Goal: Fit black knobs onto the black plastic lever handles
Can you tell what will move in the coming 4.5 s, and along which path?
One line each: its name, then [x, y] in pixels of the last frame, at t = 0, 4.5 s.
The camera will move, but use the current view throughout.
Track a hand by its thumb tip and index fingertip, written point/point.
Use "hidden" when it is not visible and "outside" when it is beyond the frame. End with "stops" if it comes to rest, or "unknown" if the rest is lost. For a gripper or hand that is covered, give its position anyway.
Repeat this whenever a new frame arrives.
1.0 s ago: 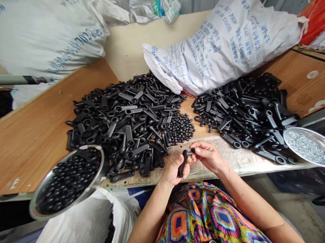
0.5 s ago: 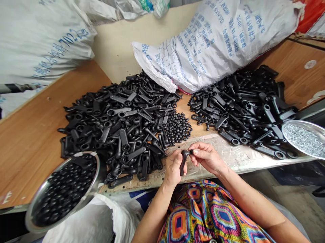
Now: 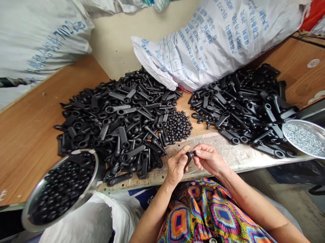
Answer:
left hand: [185, 156]/[189, 147] [149, 182]/[152, 175]

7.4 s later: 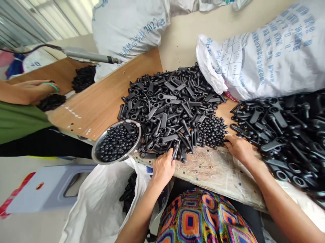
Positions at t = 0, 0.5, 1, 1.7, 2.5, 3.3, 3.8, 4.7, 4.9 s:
black plastic lever handle: [175, 151] [183, 178] outside [219, 178] [223, 169] [227, 172] outside hidden hidden
small black knob: hidden [242, 152] [242, 191] [258, 182] [239, 173] [239, 176] hidden hidden hidden
left hand: [172, 161]/[172, 149] [182, 180]/[183, 175] outside [232, 179]/[232, 173] [225, 170]/[227, 161] [223, 168]/[226, 158] [221, 176]/[219, 157] [176, 168]/[178, 163] [162, 170]/[162, 164]
right hand: [227, 143]/[226, 140] [245, 154]/[239, 150] [248, 197]/[241, 186] [261, 188]/[255, 184] [243, 175]/[237, 171] [245, 175]/[240, 179] [324, 206]/[311, 195] [219, 165]/[215, 160] [191, 167]/[188, 167]

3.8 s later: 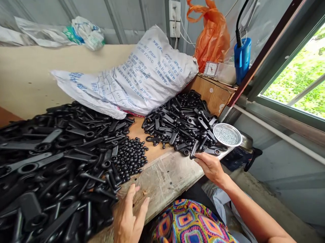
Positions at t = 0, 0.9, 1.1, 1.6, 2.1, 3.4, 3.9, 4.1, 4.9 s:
black plastic lever handle: hidden hidden hidden [101, 235] [110, 239] [136, 196] [137, 194] [137, 198] [153, 186]
left hand: [147, 200]/[136, 185] outside outside outside [116, 230]/[117, 217] [144, 194]/[146, 196] [141, 193]/[144, 183] [137, 198]/[139, 183] [159, 190]/[147, 172]
right hand: [196, 160]/[193, 158] [140, 192]/[138, 188] [111, 229]/[110, 230] outside/[118, 241] [116, 220]/[121, 223] [142, 200]/[138, 195] [142, 196]/[140, 192] [143, 198]/[139, 195] [156, 184]/[153, 183]

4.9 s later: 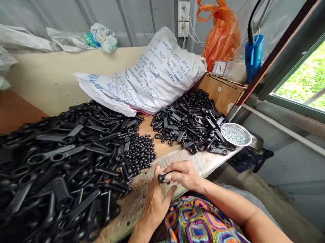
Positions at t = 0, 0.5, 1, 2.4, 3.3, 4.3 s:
black plastic lever handle: [163, 179] [190, 146] hidden hidden hidden hidden
black plastic lever handle: hidden hidden hidden [141, 223] [125, 208] [150, 182]
small black knob: hidden hidden hidden hidden [153, 149] [154, 178]
left hand: [169, 184]/[157, 167] [146, 197]/[138, 183] [102, 230]/[97, 220] [151, 231]/[155, 232] [136, 202]/[140, 197] [149, 182]/[149, 173]
right hand: [167, 177]/[163, 176] [194, 142]/[193, 144] [165, 162]/[166, 161] [149, 202]/[142, 212] [153, 152]/[153, 152] [156, 179]/[151, 179]

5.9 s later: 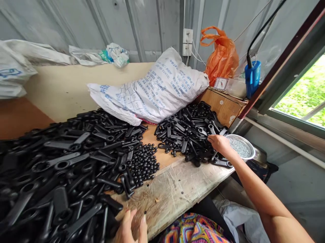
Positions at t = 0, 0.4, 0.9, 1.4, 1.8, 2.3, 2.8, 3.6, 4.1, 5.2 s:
black plastic lever handle: hidden hidden [95, 240] outside [127, 236] [130, 242] outside [144, 230] [151, 208] [156, 193]
small black knob: hidden hidden hidden hidden hidden hidden hidden hidden [162, 200] [164, 190]
left hand: [143, 217]/[134, 209] outside outside outside [127, 218]/[136, 206] [138, 234]/[145, 216] outside/[152, 222] [153, 221]/[157, 210] [162, 201]/[158, 181] [158, 193]/[159, 181]
right hand: [211, 139]/[211, 141] [165, 179]/[163, 175] [108, 236]/[108, 238] outside [142, 228]/[131, 228] [177, 157]/[176, 159] [178, 160]/[177, 161] [164, 172]/[161, 169] [166, 203]/[159, 193] [165, 191]/[160, 191]

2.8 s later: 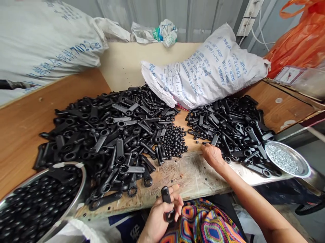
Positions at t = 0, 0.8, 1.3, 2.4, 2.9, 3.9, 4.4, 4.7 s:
black plastic lever handle: [168, 203] [175, 193] [185, 179] [187, 169] [189, 171] [197, 170] hidden hidden
small black knob: hidden hidden [200, 177] [198, 169] [198, 169] [203, 169] hidden hidden
left hand: [174, 204]/[180, 190] [184, 189]/[185, 183] [197, 177]/[191, 160] [189, 170]/[190, 160] [190, 170]/[188, 159] [195, 169]/[194, 155] [160, 187]/[152, 176] [129, 215]/[129, 205]
right hand: [206, 149]/[203, 149] [193, 155]/[190, 151] [202, 180]/[199, 169] [199, 171]/[194, 169] [201, 169]/[197, 170] [206, 166]/[202, 173] unknown

